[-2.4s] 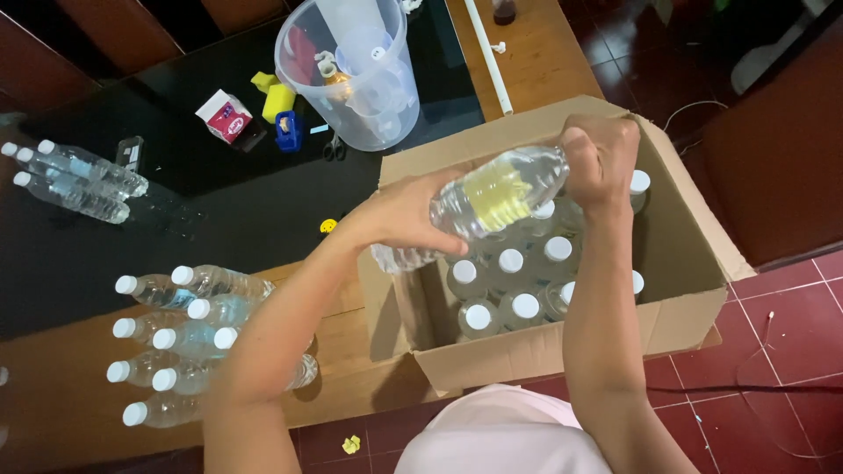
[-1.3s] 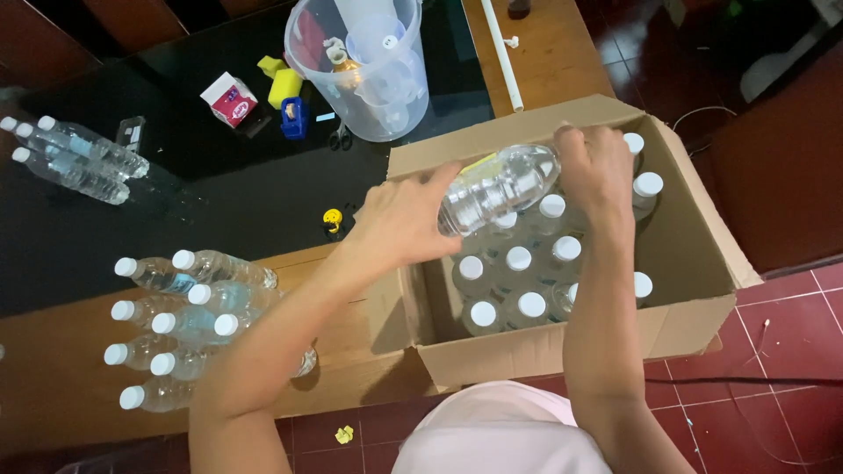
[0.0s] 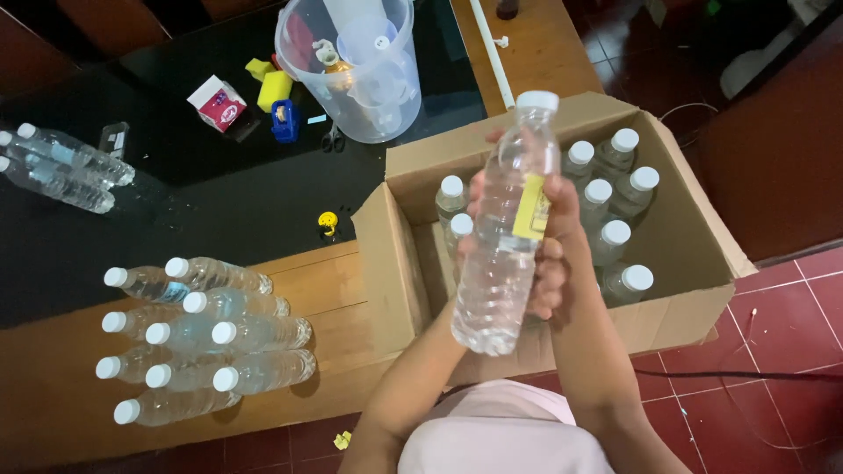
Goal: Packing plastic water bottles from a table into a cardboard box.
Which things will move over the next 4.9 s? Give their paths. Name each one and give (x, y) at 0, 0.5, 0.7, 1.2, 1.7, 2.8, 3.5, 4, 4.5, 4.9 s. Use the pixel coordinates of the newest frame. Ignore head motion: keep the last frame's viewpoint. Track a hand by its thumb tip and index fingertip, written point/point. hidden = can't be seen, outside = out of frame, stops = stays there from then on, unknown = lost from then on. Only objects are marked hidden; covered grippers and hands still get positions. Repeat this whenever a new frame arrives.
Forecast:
clear water bottle with yellow label: (508, 230) (530, 205) (532, 191) (516, 152) (500, 156) (488, 161) stops
left hand: (461, 249)/(546, 192) (517, 189)/(509, 149) (543, 175)/(520, 134) (513, 141)/(496, 107) (502, 144)/(482, 115) (454, 147)/(469, 123) (449, 152)/(475, 125) (473, 143)/(466, 123) (469, 144)/(465, 122) (450, 152)/(469, 127)
right hand: (545, 184)/(491, 142) (512, 160)/(539, 123) (536, 119)/(536, 120) (534, 107)/(515, 90) (506, 106)/(509, 98) (513, 118)/(494, 128) (503, 113)/(479, 120) (486, 116)/(461, 124) (507, 123)/(488, 133) (507, 117)/(503, 139)

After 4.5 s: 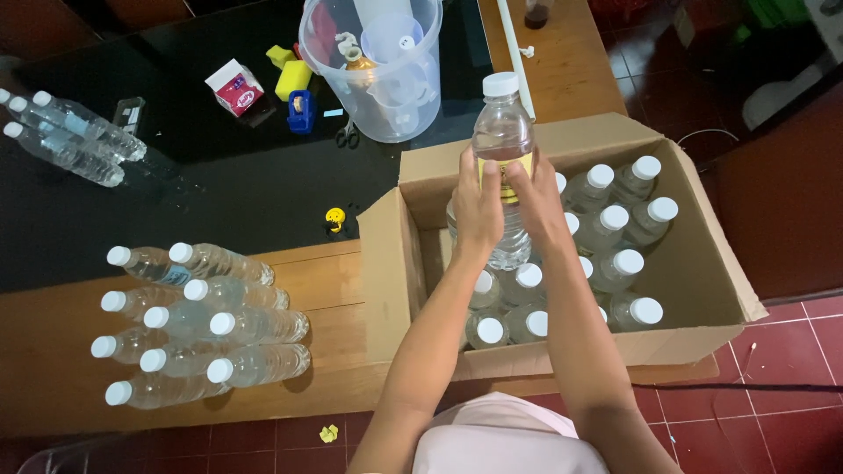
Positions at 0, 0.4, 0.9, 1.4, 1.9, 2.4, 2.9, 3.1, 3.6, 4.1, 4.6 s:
left hand: (490, 160)/(487, 136) (470, 166)/(490, 140) (499, 160)/(490, 139) (472, 164)/(496, 138) (494, 152)/(491, 135) (477, 155)/(492, 136) (514, 154)/(487, 127) (507, 154)/(487, 129) (479, 160)/(488, 132) (495, 158)/(488, 130) (487, 153)/(481, 117)

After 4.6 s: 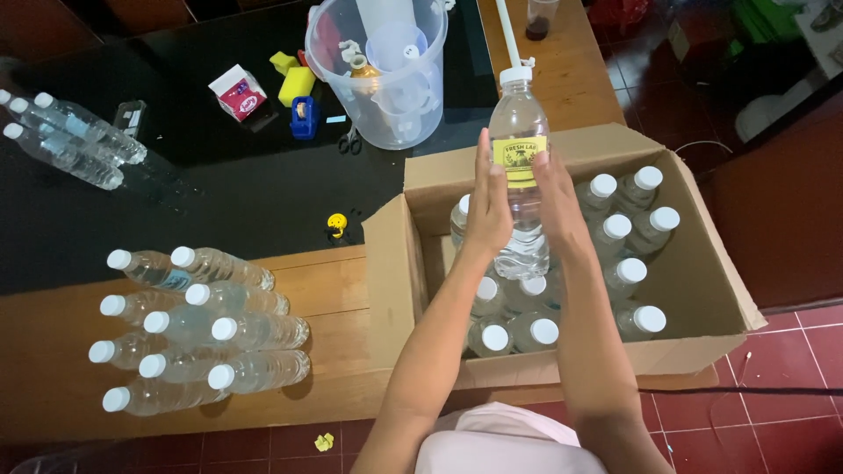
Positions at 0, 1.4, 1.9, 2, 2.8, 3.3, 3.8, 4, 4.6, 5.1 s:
clear water bottle with yellow label: (520, 174) (519, 175) (512, 178) (514, 178) (515, 188) (513, 189) (514, 192) (512, 191) stops
left hand: (493, 161)/(486, 125) (498, 163)/(486, 128) (509, 163)/(500, 137) (514, 163)/(502, 140) (500, 175)/(504, 150) (518, 180)/(505, 154) (478, 180)/(507, 158) (506, 183)/(504, 157) (498, 175)/(506, 155) (476, 176)/(507, 154)
right hand: (533, 149)/(528, 132) (520, 148)/(521, 133) (516, 162)/(517, 132) (511, 167)/(513, 135) (517, 161)/(513, 140) (524, 166)/(514, 150) (529, 162)/(515, 151) (533, 166)/(516, 155) (542, 166)/(521, 162) (550, 164)/(515, 165)

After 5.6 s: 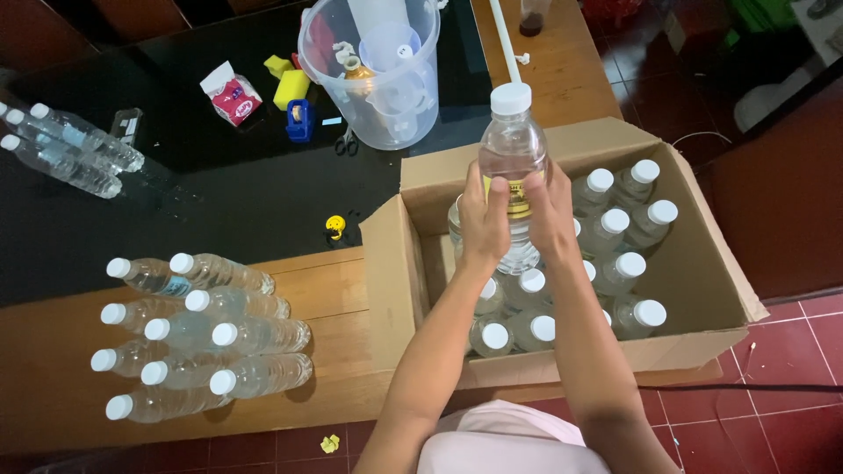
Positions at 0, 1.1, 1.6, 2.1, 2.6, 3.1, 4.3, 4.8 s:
clear water bottle with yellow label: (512, 190) (519, 182) (522, 180) (523, 179) (520, 177) (589, 186) (683, 256) (654, 266)
left hand: (503, 177)/(506, 153) (487, 165)/(509, 149) (516, 157)/(496, 134) (514, 159)/(496, 131) (497, 160)/(497, 135) (602, 184)/(564, 128) (685, 272)/(703, 213) (661, 262)/(673, 239)
right hand: (538, 170)/(513, 164) (539, 143)/(534, 141) (533, 139)/(528, 137) (527, 144)/(521, 127) (529, 151)/(532, 119) (597, 167)/(600, 123) (720, 227)/(753, 223) (666, 247)/(686, 250)

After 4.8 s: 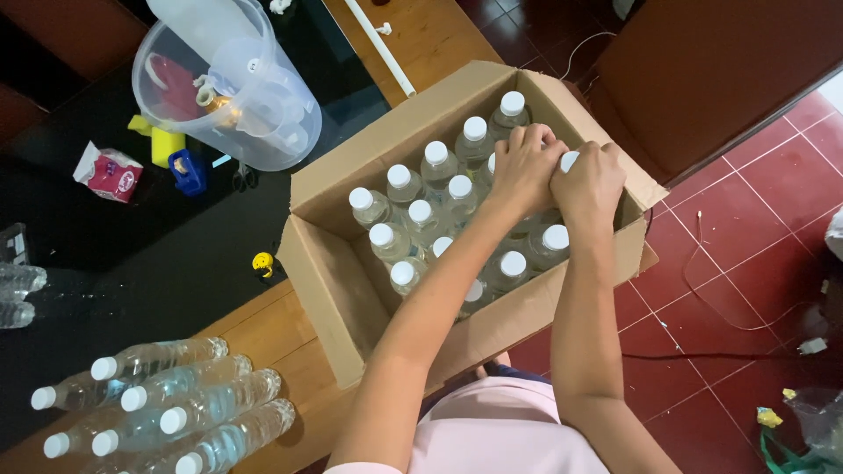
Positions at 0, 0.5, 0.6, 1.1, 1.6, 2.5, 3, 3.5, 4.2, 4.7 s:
clear water bottle with blue label: (241, 438) (241, 438) (241, 438) (241, 438) (241, 438) (228, 457) (246, 427) (281, 295) (378, 255) (381, 252)
left hand: (560, 185)/(563, 160) (553, 181)/(564, 161) (556, 185)/(571, 157) (459, 212)/(454, 150) (275, 354)/(255, 329) (271, 435)/(212, 467) (284, 399)/(204, 437) (334, 312)/(239, 267) (407, 280)/(386, 204) (407, 279)/(386, 201)
right hand: (561, 169)/(580, 164) (566, 175)/(575, 171) (574, 172)/(575, 171) (467, 166)/(467, 161) (266, 319)/(274, 320) outside/(180, 465) (184, 462)/(202, 424) (175, 278)/(248, 251) (410, 165)/(450, 184) (425, 157)/(458, 181)

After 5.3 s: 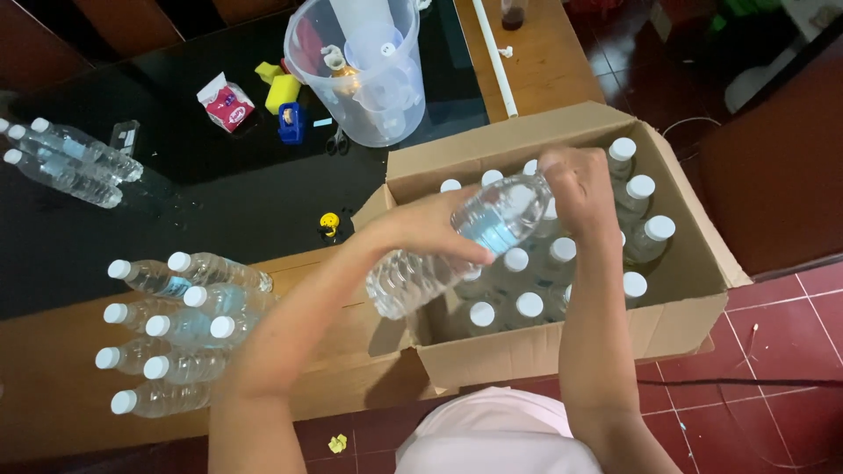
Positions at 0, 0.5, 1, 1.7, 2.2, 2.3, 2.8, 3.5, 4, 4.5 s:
clear water bottle with blue label: (461, 245) (465, 227) (472, 289) (458, 224) (456, 249) (453, 253) (458, 255) (457, 256) (476, 295) (486, 217)
left hand: (493, 266)/(497, 208) (481, 259)/(482, 188) (454, 257)/(514, 306) (466, 247)/(474, 187) (479, 262)/(493, 229) (481, 263)/(494, 242) (497, 272)/(496, 236) (491, 276)/(477, 202) (442, 254)/(523, 299) (456, 184)/(520, 175)
right hand: (547, 173)/(562, 194) (540, 167)/(552, 200) (551, 192)/(553, 211) (529, 180)/(544, 209) (542, 182)/(563, 204) (544, 184)/(558, 207) (542, 179)/(546, 204) (535, 174)/(550, 206) (514, 187)/(541, 198) (556, 149)/(518, 157)

